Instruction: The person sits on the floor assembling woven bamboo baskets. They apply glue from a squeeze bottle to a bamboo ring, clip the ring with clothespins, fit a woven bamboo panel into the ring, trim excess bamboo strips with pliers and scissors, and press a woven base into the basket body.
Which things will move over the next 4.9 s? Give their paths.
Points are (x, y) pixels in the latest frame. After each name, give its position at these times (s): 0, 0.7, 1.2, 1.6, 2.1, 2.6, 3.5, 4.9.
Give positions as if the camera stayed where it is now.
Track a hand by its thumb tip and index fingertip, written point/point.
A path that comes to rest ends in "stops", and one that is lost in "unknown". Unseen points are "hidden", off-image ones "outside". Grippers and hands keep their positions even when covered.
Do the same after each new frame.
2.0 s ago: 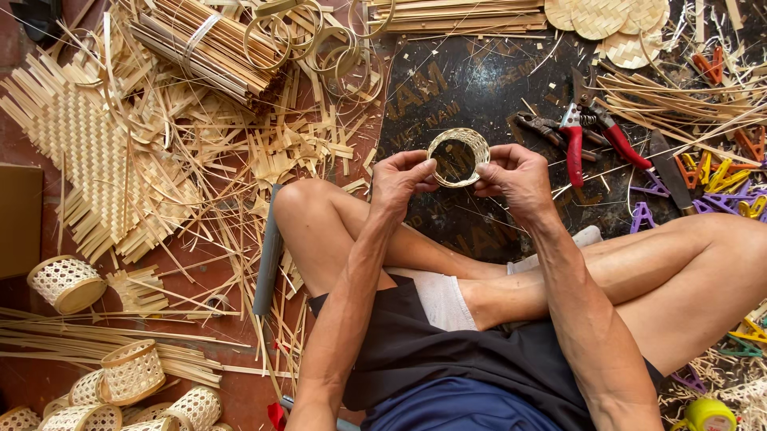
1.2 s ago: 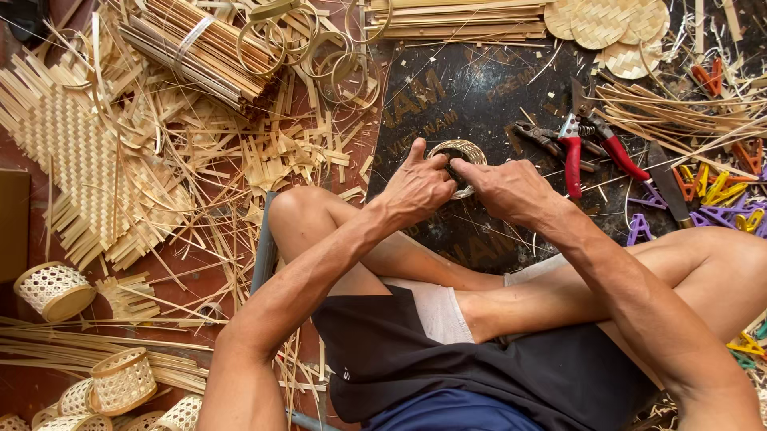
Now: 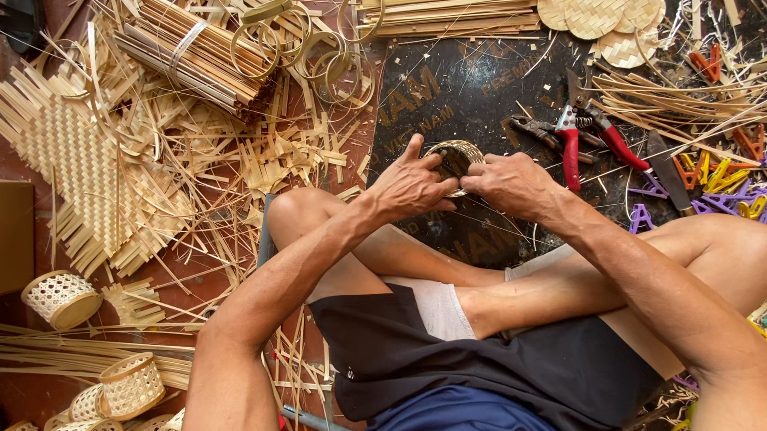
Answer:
small woven bamboo basket body: (455, 168) (453, 167) (446, 183) (450, 187) (463, 195) (453, 185) (445, 169) (456, 199)
left hand: (453, 206)/(440, 191) (453, 199)/(441, 195) (435, 209)/(436, 202) (460, 228)/(453, 217) (469, 227)/(455, 224) (473, 215)/(460, 216) (448, 170)/(434, 154) (437, 170)/(438, 178)
right hand: (483, 189)/(474, 186) (477, 196)/(463, 176) (513, 173)/(506, 165) (497, 186)/(487, 181) (475, 171)/(474, 164) (480, 167)/(483, 166) (465, 135)/(466, 134) (476, 172)/(482, 167)

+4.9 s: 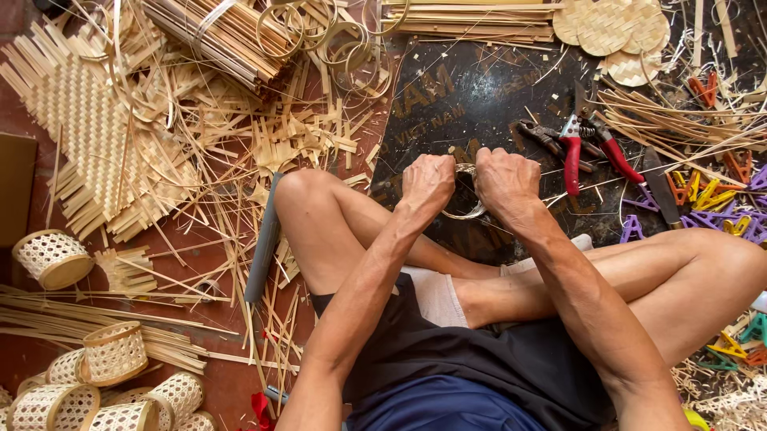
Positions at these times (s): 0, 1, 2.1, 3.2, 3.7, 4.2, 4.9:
thin bamboo rim strip: hidden hidden hidden hidden hidden (693, 129) (583, 154)
left hand: (445, 166)/(444, 174) (440, 205)/(432, 195) (426, 183)/(421, 170) (407, 173)/(408, 169) (402, 174)/(403, 168) (397, 174)/(399, 169) (539, 131)/(551, 112)
right hand: (482, 170)/(489, 166) (487, 202)/(489, 197) (550, 166)/(548, 163) (602, 79)/(596, 92) (647, 106)/(644, 110) (713, 127)/(694, 125) (590, 179)/(585, 171)

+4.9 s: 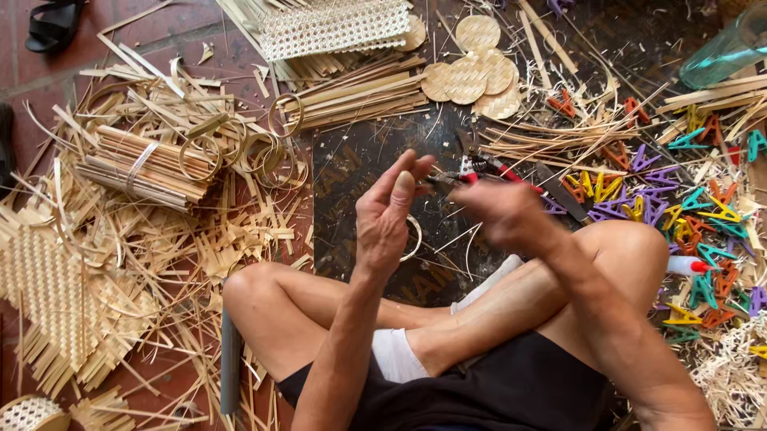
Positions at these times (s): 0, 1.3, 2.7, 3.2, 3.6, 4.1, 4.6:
thin bamboo rim strip: (461, 182) (343, 229) (284, 294) (297, 308) (290, 319) (298, 305) (330, 288)
dark-handled pliers: (446, 181) (448, 162) (416, 255) (401, 287) (396, 300) (410, 277) (422, 268)
left hand: (403, 180)/(412, 161) (362, 223)/(370, 218) (328, 273)/(327, 255) (344, 287)/(341, 279) (342, 301)/(340, 297) (344, 288)/(341, 279) (346, 289)/(344, 280)
right hand: (476, 200)/(468, 194) (465, 168)/(464, 159) (417, 284)/(415, 274) (403, 311)/(414, 300) (395, 321)/(403, 313) (406, 301)/(410, 291) (429, 289)/(431, 304)

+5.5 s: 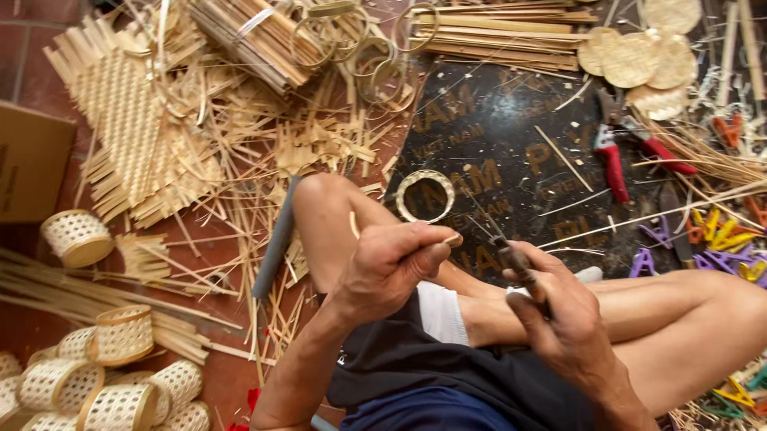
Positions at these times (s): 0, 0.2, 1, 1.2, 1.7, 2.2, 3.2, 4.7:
thin bamboo rim strip: (393, 247) (405, 251) (418, 258) (410, 262) (394, 229) (388, 233) (405, 231) (381, 236)
dark-handled pliers: (518, 266) (517, 273) (509, 284) (504, 281) (535, 169) (526, 136) stops
red-handled pruning shears: (622, 139) (622, 139) (622, 139) (622, 139) (622, 139) (616, 143) (593, 227) (516, 296)
left hand: (445, 252)/(453, 237) (470, 258)/(474, 241) (477, 265)/(476, 258) (477, 270)/(469, 267) (427, 239)/(437, 227) (405, 252)/(414, 244) (453, 235)/(453, 229) (447, 255)/(442, 251)
right hand: (513, 297)/(522, 286) (505, 292)/(520, 275) (513, 313)/(510, 318) (498, 311)/(509, 312) (522, 186)/(537, 181) (609, 175)/(618, 173) (570, 250)/(582, 210) (523, 291)/(518, 271)

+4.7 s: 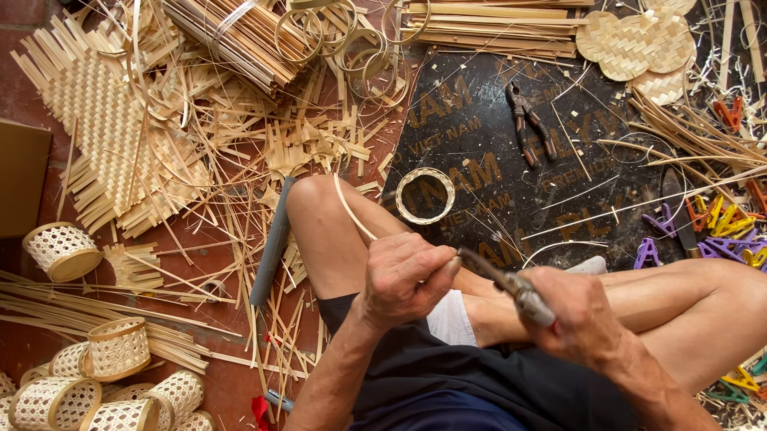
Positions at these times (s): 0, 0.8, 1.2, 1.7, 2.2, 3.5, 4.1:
small woven bamboo basket body: (425, 195) (425, 195) (476, 179) (503, 216) (498, 208) stops
thin bamboo rim strip: (381, 242) (302, 256) (322, 257) (372, 270) (367, 282) (508, 251) (586, 257)
red-handled pruning shears: (523, 296) (602, 190) stops
left hand: (452, 259)/(447, 256) (213, 283)/(237, 274) (243, 268)/(264, 263) (300, 260)/(322, 256) (287, 253)/(310, 257) (370, 212)/(392, 217) (456, 212)/(472, 189)
right hand: (529, 289)/(524, 269) (418, 186)/(406, 167) (505, 174)/(504, 152) (521, 225)/(528, 210) (545, 207)/(539, 206) (641, 276)/(611, 259) (707, 298)/(673, 297)

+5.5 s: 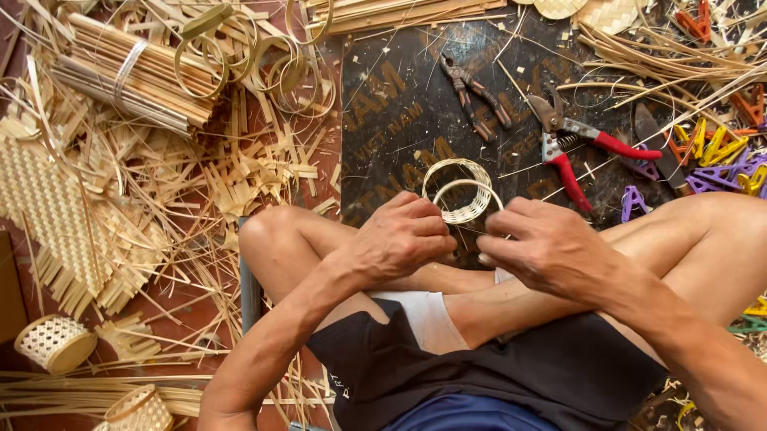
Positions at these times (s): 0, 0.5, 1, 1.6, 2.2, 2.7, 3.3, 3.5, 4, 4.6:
thin bamboo rim strip: (464, 182) (459, 161) (459, 162) (453, 165) (449, 165) (447, 158) stops
left hand: (442, 257)/(450, 248) (441, 238)/(449, 227) (457, 226)/(454, 221) (441, 220)/(441, 219) (448, 221)/(441, 220) (437, 223)/(436, 215) (435, 218)/(428, 217) stops
right hand: (497, 261)/(491, 247) (482, 238)/(476, 219) (493, 238)/(476, 217) (495, 236)/(480, 221) (488, 235)/(473, 219) (475, 224)/(469, 211) (469, 227)/(468, 224) (471, 229)/(466, 223) (470, 235)/(464, 219) (460, 210)/(465, 209)

